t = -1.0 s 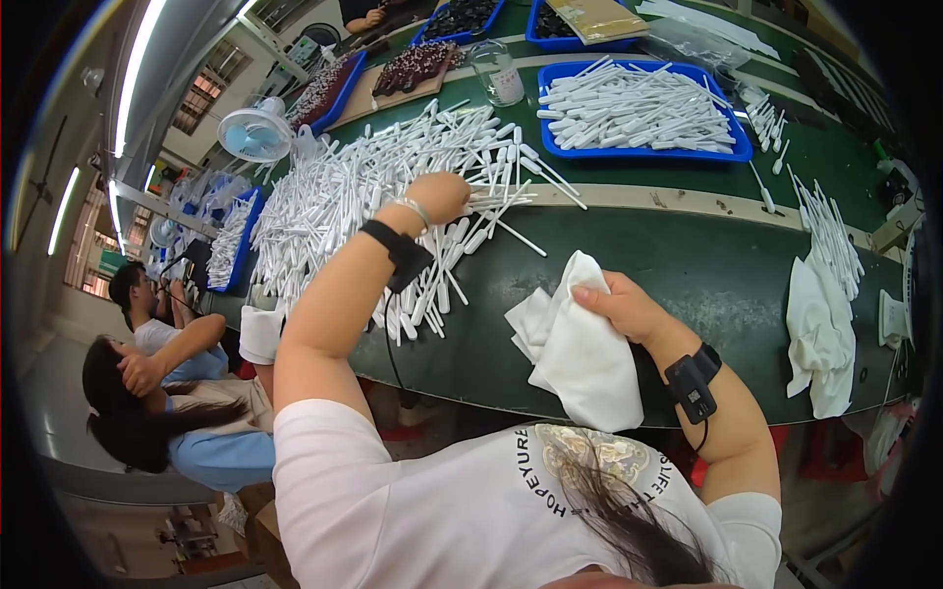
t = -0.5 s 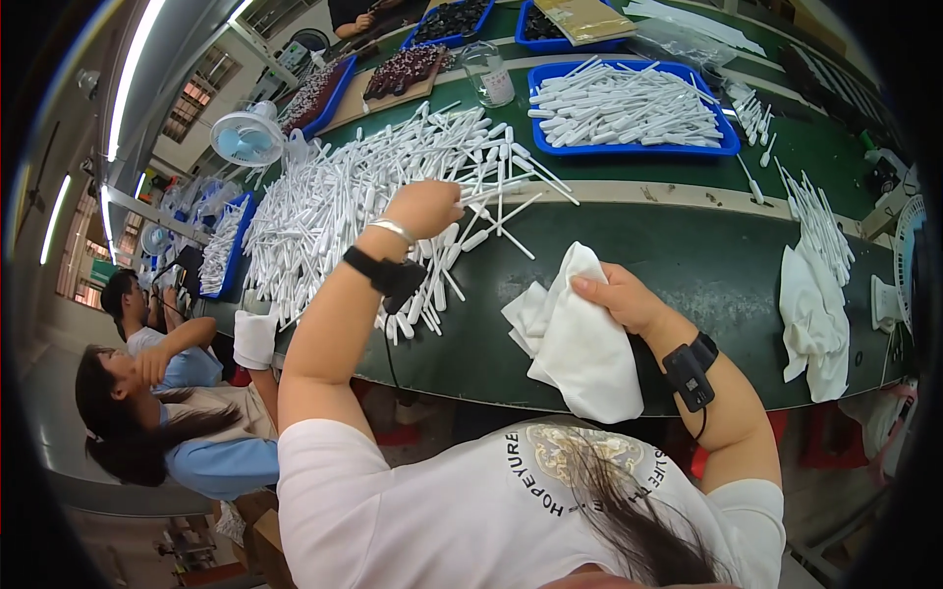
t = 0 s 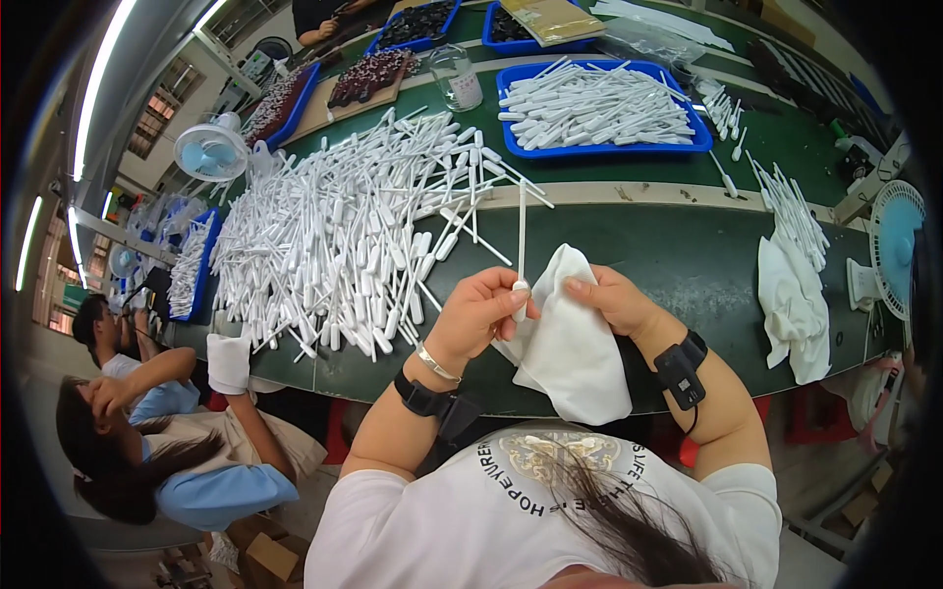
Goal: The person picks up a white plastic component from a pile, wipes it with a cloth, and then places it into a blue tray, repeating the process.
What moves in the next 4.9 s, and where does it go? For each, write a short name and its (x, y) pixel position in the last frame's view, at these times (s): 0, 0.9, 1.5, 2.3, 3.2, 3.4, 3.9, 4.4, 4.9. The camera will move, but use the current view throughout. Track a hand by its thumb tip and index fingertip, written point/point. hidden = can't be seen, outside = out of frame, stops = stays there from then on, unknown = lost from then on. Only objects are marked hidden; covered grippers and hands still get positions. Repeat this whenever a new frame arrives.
white cloth: (569, 342) (573, 336) (580, 332) (548, 355) (546, 364) (550, 364) (560, 358) (556, 357) (551, 365)
white plastic stick component: (522, 250) hidden hidden (576, 256) (505, 290) (505, 293) (504, 285) (499, 278) (564, 259)
left hand: (516, 291)/(522, 290) (557, 325)/(561, 318) (560, 325)/(580, 327) (548, 296)/(549, 304) (522, 298)/(531, 302) (500, 285)/(516, 290) (508, 288)/(519, 284) (511, 283)/(519, 283) (550, 289)/(550, 286)
right hand: (570, 282)/(551, 285) (580, 265)/(572, 261) (610, 244)/(591, 257) (562, 294)/(550, 286) (543, 317)/(530, 311) (551, 310)/(533, 309) (564, 285)/(546, 299) (568, 279)/(546, 291) (553, 292)/(537, 293)

